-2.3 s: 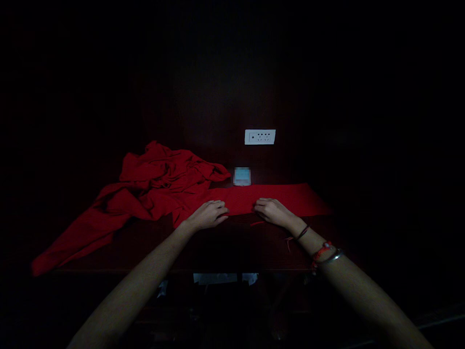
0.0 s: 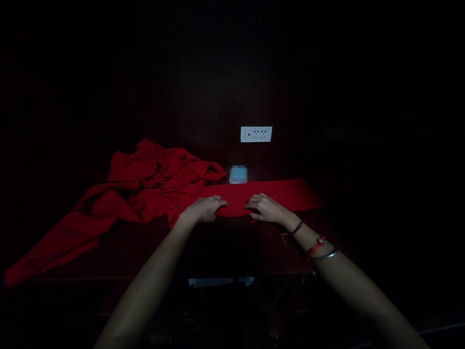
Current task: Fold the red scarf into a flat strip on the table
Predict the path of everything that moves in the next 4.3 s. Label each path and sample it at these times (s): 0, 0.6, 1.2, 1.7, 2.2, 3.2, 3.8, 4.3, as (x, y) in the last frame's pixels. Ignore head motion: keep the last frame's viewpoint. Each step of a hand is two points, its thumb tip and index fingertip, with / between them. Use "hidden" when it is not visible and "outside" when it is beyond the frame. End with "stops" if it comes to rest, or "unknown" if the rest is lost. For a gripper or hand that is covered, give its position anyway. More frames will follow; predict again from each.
left hand: (214, 214)/(227, 207) (223, 202)/(226, 204) (215, 206)/(221, 205) (209, 214)/(216, 213) (231, 206)/(230, 195) (229, 221)/(233, 197) (228, 208)/(228, 209) (230, 209)/(232, 210)
right hand: (249, 215)/(244, 209) (249, 206)/(248, 207) (254, 199)/(253, 202) (256, 208)/(251, 211) (252, 209)/(247, 197) (251, 216)/(244, 199) (250, 206)/(250, 209) (250, 207)/(250, 209)

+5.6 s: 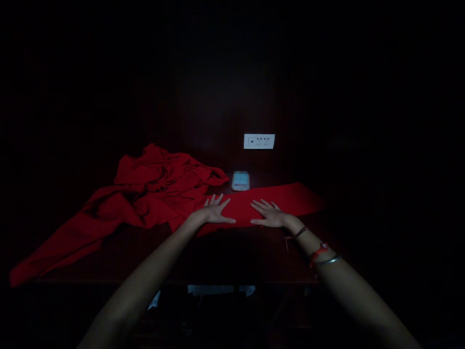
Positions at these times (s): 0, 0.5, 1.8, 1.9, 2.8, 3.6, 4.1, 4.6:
red scarf: (174, 203) (174, 202) (172, 199) (173, 199) (175, 200) (175, 201) (175, 203) (172, 191)
left hand: (237, 223)/(229, 200) (230, 213)/(231, 205) (225, 194)/(223, 193) (229, 192)/(225, 194) (235, 193)/(233, 191) (207, 229)/(214, 218) (211, 207)/(219, 206) (184, 209)/(191, 200)
right hand: (251, 222)/(251, 204) (250, 225)/(241, 216) (249, 220)/(250, 223) (249, 221)/(249, 223) (249, 221)/(237, 220) (246, 225)/(239, 218) (235, 222)/(233, 220) (248, 205)/(245, 205)

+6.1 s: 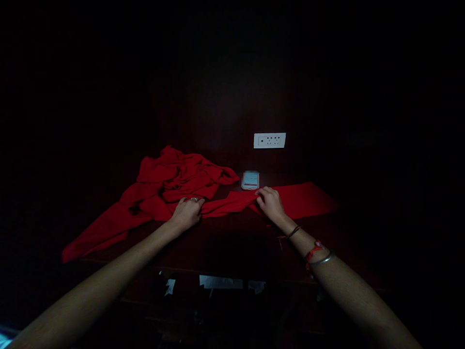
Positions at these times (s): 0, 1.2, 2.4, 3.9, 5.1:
red scarf: (187, 193) (185, 195) (187, 202) stops
right hand: (260, 197)/(254, 196) (254, 223)/(249, 208) (262, 214)/(257, 216) (260, 210)/(260, 211) (266, 230)/(260, 225)

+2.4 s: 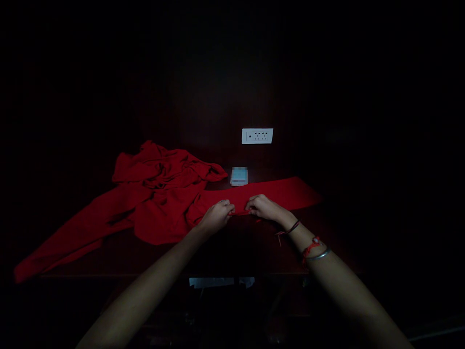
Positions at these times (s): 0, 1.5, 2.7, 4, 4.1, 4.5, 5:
left hand: (229, 214)/(233, 215) (233, 207)/(236, 208) (235, 193)/(236, 192) (231, 217)/(228, 200) (227, 219)/(225, 203) (236, 223)/(238, 212) (234, 215)/(236, 215)
right hand: (252, 210)/(247, 212) (249, 206)/(249, 207) (256, 226)/(250, 221) (256, 208)/(256, 196) (257, 208)/(258, 197) (261, 209)/(261, 194) (249, 217)/(245, 214)

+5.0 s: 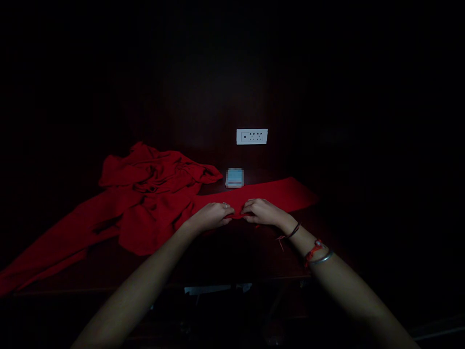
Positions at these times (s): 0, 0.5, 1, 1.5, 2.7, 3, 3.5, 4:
red scarf: (163, 205) (163, 205) (162, 206) (163, 207) (158, 203) (155, 200) (194, 198) (196, 210)
left hand: (229, 219)/(231, 218) (231, 225)/(231, 217) (232, 225)/(233, 227) (236, 210)/(234, 199) (221, 195)/(220, 195) (225, 185)/(225, 184) (270, 161)/(274, 155) (284, 179)/(286, 171)
right hand: (245, 220)/(240, 216) (244, 211)/(242, 213) (249, 220)/(246, 221) (245, 218)/(244, 201) (236, 224)/(235, 225) (244, 211)/(241, 210) (304, 183)/(300, 181) (311, 197)/(305, 196)

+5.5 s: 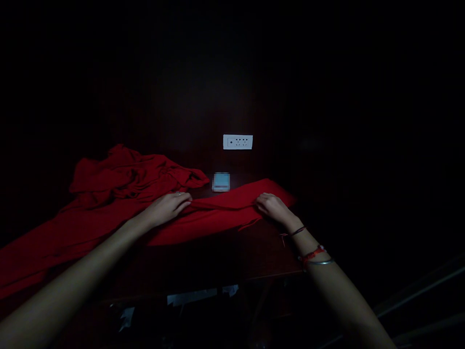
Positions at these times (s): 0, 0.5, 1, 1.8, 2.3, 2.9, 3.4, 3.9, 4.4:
red scarf: (142, 209) (139, 213) (147, 222) (148, 222) (149, 223) (150, 222) (149, 223) (150, 221) (154, 218)
left hand: (190, 201)/(190, 204) (201, 229)/(196, 225) (245, 222)/(244, 206) (235, 217)/(249, 213) (238, 223)/(251, 213) (243, 216)/(247, 209) (237, 213)/(225, 200) (233, 207)/(230, 198) (229, 208)/(226, 196)
right hand: (258, 205)/(256, 206) (268, 205)/(264, 206) (288, 198)/(286, 194) (287, 205)/(278, 202) (279, 202)/(273, 203) (269, 192)/(269, 185) (257, 189)/(259, 185) (281, 193)/(281, 195) (291, 191)/(288, 192)

